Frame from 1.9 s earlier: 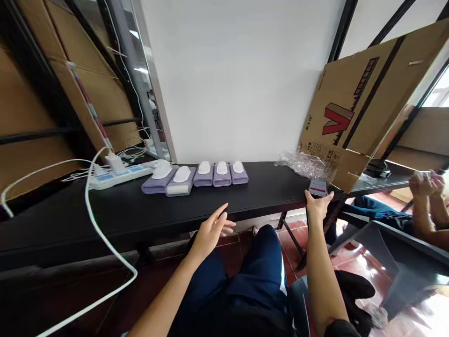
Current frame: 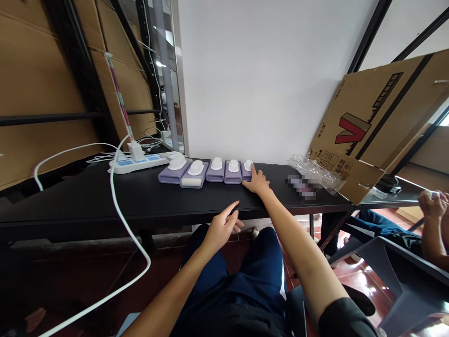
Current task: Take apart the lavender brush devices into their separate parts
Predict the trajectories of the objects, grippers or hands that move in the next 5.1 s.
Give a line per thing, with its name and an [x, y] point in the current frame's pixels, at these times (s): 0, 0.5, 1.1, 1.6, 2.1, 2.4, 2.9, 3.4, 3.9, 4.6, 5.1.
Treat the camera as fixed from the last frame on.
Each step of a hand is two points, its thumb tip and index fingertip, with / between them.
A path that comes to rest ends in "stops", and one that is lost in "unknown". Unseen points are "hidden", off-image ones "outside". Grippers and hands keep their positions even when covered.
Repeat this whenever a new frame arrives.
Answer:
lavender perforated brush body: [248, 170] [253, 164] [242, 161] [240, 173] [240, 179] [227, 167] [238, 177] stops
clear plastic cap: hidden hidden [246, 151] [246, 163] [268, 159] [270, 164] [274, 170] stops
white lint roller: hidden hidden [245, 156] [247, 165] [249, 165] [232, 150] [249, 166] [248, 170] [248, 169] hidden hidden
lavender end cap: hidden hidden hidden hidden [228, 205] [218, 191] [220, 201] hidden hidden [221, 197] [222, 198]
white oval bristle brush head: [248, 165] [253, 160] [249, 163] [246, 166] [251, 172] [239, 162] [248, 173] [247, 172] [247, 171] [244, 177] [243, 176]
left hand: [238, 211]/[238, 203] [254, 164]/[256, 162] [246, 171]/[231, 151] [242, 176]/[241, 174] [243, 173]/[240, 173] [230, 161]/[226, 161] [236, 173]/[240, 174] [238, 171]/[241, 175] [238, 171]/[241, 174] [239, 175]/[240, 171] [238, 175]/[241, 169]
right hand: [242, 183]/[252, 166] [249, 170]/[259, 162] [254, 172]/[250, 159] [245, 165]/[241, 165] [264, 160]/[269, 157] [262, 166]/[265, 163] [250, 164]/[240, 164] [248, 171]/[240, 170] [248, 169]/[242, 168] [248, 162]/[244, 167] [249, 161]/[242, 168]

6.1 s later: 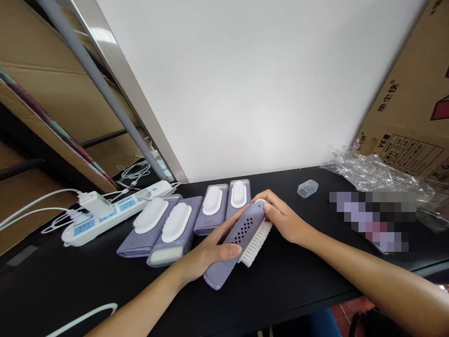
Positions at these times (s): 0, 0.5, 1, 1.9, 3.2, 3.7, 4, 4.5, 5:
lavender perforated brush body: [239, 239] [242, 240] [233, 223] [238, 231] [195, 215] [199, 212] [193, 224] [193, 224] [172, 214]
clear plastic cap: [307, 188] [307, 188] [307, 188] [290, 189] stops
white lint roller: [260, 202] [283, 191] [286, 195] [290, 189] stops
lavender end cap: [217, 276] [220, 279] [223, 265] [223, 270] [214, 235] [228, 229] [219, 247] [219, 246] [217, 243]
white oval bristle brush head: [257, 242] [260, 243] [251, 222] [255, 230] [205, 195] [200, 204] [191, 221] [192, 221] [168, 209]
left hand: [243, 245]/[251, 207] [244, 253]/[246, 205] [240, 230]/[227, 193] [244, 237]/[236, 196] [176, 191]/[201, 188] [167, 192]/[190, 186] [160, 193]/[180, 194] [161, 195]/[183, 197] [132, 194]/[170, 187]
right hand: [260, 202]/[254, 207] [286, 177]/[276, 188] [282, 201]/[281, 195] [289, 190]/[282, 178] [221, 235]/[224, 214] [225, 219]/[224, 229] [210, 247]/[212, 245] [214, 250]/[214, 243] [213, 244]/[220, 245]

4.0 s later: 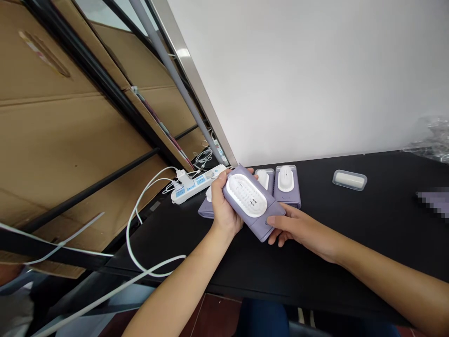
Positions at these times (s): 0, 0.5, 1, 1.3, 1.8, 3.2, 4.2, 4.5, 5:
lavender perforated brush body: [247, 198] [248, 198] [231, 188] [227, 187] stops
lavender end cap: [269, 222] [264, 222] [264, 219] [269, 216] [275, 212] [311, 178] [324, 176] [338, 184] [342, 159]
metal coil spring: hidden hidden hidden hidden hidden [284, 169] [276, 174] [287, 186] [312, 171]
small lavender slotted plate: hidden hidden hidden hidden hidden [268, 161] [242, 173] [254, 191] [299, 176]
white oval bristle brush head: [246, 195] [248, 195] [229, 183] [224, 182] [222, 179] [224, 175] stops
left hand: [224, 170]/[236, 172] [224, 171]/[238, 175] [206, 169]/[229, 166] [200, 168]/[220, 165] [202, 167]/[217, 163] [203, 165]/[207, 173] [241, 197]/[229, 165] [259, 201]/[254, 174] [302, 171]/[297, 171]
right hand: [262, 220]/[262, 220] [265, 223]/[263, 218] [265, 218]/[270, 221] [268, 216]/[273, 223] [270, 210]/[273, 220] [303, 170]/[300, 184] [307, 168]/[304, 186] [313, 170]/[311, 193] [342, 161]/[334, 157]

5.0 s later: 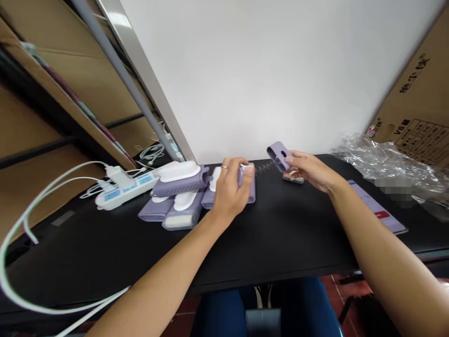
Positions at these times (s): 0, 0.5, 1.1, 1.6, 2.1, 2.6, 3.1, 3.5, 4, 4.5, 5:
lavender end cap: [280, 156] [278, 163] [302, 138] [282, 152] [261, 170] [306, 156] [308, 164] [310, 172] stops
metal coil spring: [262, 168] [254, 165] [280, 127] [253, 142] [227, 158] [261, 152] [266, 154] [269, 154] [268, 155] [276, 158] [300, 140]
small lavender slotted plate: [246, 169] [259, 179] [270, 186] [270, 186] [270, 186] [270, 186] [270, 186] [270, 188] [302, 159] hidden hidden
right hand: [285, 159]/[281, 157] [283, 170]/[280, 155] [293, 150]/[305, 133] [280, 155]/[282, 153] [264, 164]/[259, 171] [303, 159]/[311, 149] [293, 165]/[295, 160] [275, 191]/[265, 183] [301, 163]/[292, 157] [291, 153]/[286, 160] [298, 151]/[298, 152]

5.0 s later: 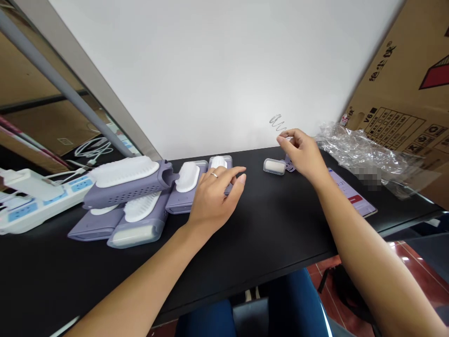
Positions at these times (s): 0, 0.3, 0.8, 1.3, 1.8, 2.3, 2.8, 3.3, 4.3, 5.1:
lavender perforated brush body: [130, 186] [130, 186] [130, 186] [145, 181] [151, 184] [149, 187] [133, 183] [161, 202] [210, 164] [206, 184]
metal coil spring: [279, 126] [282, 149] [277, 157] [269, 156] [274, 159] [279, 161] [284, 164] stops
white oval bristle brush head: [126, 171] [126, 171] [126, 171] [139, 166] [151, 176] [149, 178] [130, 182] [128, 194] [213, 161] [220, 182]
left hand: [241, 177]/[246, 171] [240, 179]/[249, 176] [207, 162]/[213, 157] [156, 162]/[152, 164] [155, 159]/[141, 171] [157, 158]/[150, 173] [122, 152]/[131, 172] [116, 148]/[167, 187] [218, 183]/[195, 145] [201, 170]/[231, 172]
right hand: [278, 139]/[278, 141] [287, 155]/[288, 155] [285, 148]/[283, 150] [274, 152]/[270, 153] [261, 163]/[257, 164] [257, 166]/[254, 165] [205, 206]/[202, 177] [185, 234]/[187, 170] [230, 167]/[233, 148] [214, 215]/[228, 143]

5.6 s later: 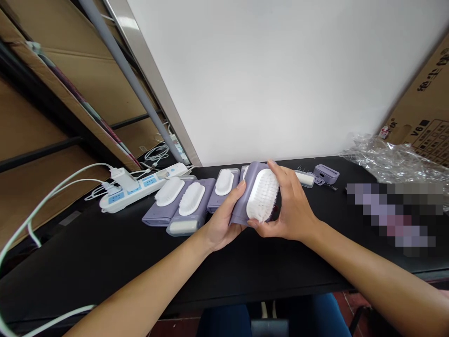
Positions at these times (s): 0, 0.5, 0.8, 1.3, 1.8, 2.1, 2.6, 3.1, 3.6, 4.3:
lavender perforated brush body: [250, 195] [254, 197] [247, 187] [252, 185] [242, 180] [243, 182] [244, 182] [253, 187] [305, 143] [290, 155]
white oval bristle brush head: [262, 195] [266, 190] [263, 180] [275, 184] [298, 153] [317, 159] [309, 167] [312, 171] stops
left hand: [245, 180]/[264, 182] [247, 181]/[264, 184] [242, 179]/[253, 170] [257, 206]/[246, 163] [247, 193]/[237, 160] [248, 193]/[238, 161] [250, 193]/[240, 163] [235, 178]/[247, 169] [245, 183]/[247, 175] [241, 185]/[249, 185]
right hand: [248, 219]/[266, 159] [252, 211]/[268, 159] [253, 201]/[267, 155] [261, 200]/[264, 181] [286, 164]/[288, 157] [315, 163]/[319, 161] [313, 166]/[317, 163] [262, 185]/[255, 183] [302, 149]/[310, 140] [293, 161]/[295, 153]

